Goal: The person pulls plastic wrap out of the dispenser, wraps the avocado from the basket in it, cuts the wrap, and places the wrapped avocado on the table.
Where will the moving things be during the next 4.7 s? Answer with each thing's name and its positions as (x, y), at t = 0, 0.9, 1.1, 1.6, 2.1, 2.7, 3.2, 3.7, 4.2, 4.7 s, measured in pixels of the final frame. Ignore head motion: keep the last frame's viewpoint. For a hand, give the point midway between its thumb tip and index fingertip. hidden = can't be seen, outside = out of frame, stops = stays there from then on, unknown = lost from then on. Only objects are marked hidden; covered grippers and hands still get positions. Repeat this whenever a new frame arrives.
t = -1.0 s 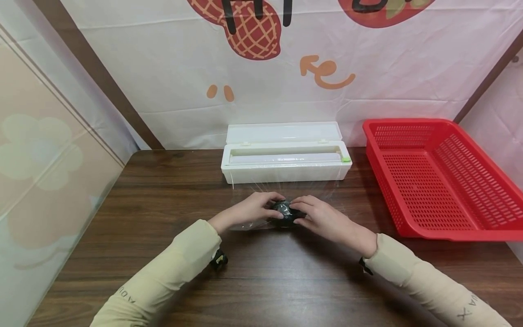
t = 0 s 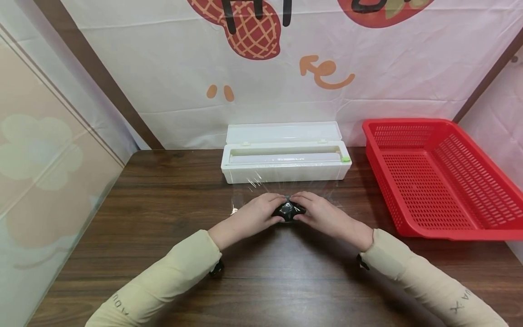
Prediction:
dark green avocado: (288, 211) (285, 203) (285, 201) (284, 197) (285, 196) (285, 192) (286, 190) (285, 191) (285, 192) (288, 193)
clear plastic wrap sheet: (286, 191) (285, 187) (285, 185) (286, 184) (286, 184) (285, 184) (286, 184) (287, 185) (287, 187) (300, 192)
left hand: (274, 209) (272, 201) (272, 200) (272, 197) (272, 194) (273, 192) (273, 189) (273, 188) (273, 185) (275, 179)
right hand: (281, 208) (278, 202) (278, 200) (276, 197) (277, 196) (277, 191) (277, 190) (277, 191) (281, 185) (291, 174)

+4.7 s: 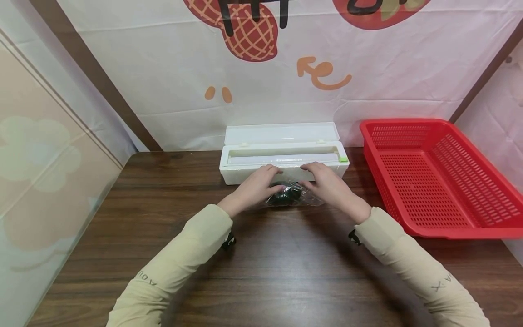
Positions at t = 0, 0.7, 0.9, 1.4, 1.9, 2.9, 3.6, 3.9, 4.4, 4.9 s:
left hand: (274, 179) (280, 170) (282, 168) (287, 164) (293, 160) (308, 154) (321, 152) (325, 151) (331, 154) (332, 156)
right hand: (290, 175) (309, 161) (315, 158) (323, 156) (325, 157) stops

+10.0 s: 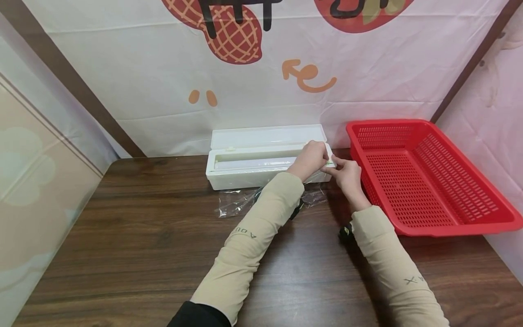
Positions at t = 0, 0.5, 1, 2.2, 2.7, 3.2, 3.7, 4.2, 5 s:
green slide cutter: (328, 162) (327, 161) (327, 162) (324, 162) (323, 162) (321, 162) (319, 162) (317, 163) (313, 163)
left hand: (315, 161) (314, 161) (314, 161) (311, 162) (310, 162) (309, 160) (307, 161) (305, 161) (302, 161)

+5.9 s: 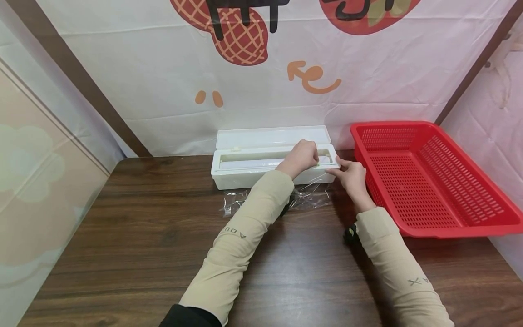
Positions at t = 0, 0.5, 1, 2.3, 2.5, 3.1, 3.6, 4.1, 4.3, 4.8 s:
green slide cutter: (316, 163) (315, 164) (314, 164) (311, 163) (309, 163) (307, 164) (304, 164) (302, 164) stops
left hand: (305, 162) (303, 161) (302, 162) (300, 162) (298, 162) (296, 163) (294, 163) (291, 163) stops

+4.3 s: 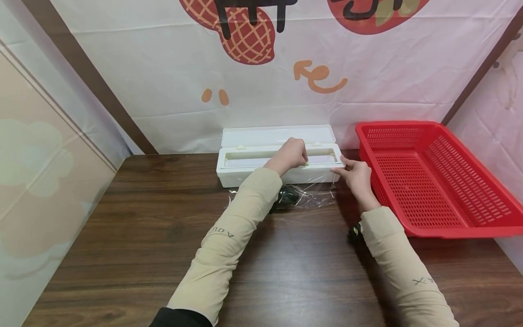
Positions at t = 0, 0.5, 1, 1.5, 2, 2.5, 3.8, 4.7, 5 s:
green slide cutter: (306, 163) (304, 162) (301, 163) (300, 163) (299, 163) (294, 163) (288, 163) stops
left hand: (295, 162) (294, 162) (290, 162) (288, 163) (288, 163) (284, 163) (279, 164) stops

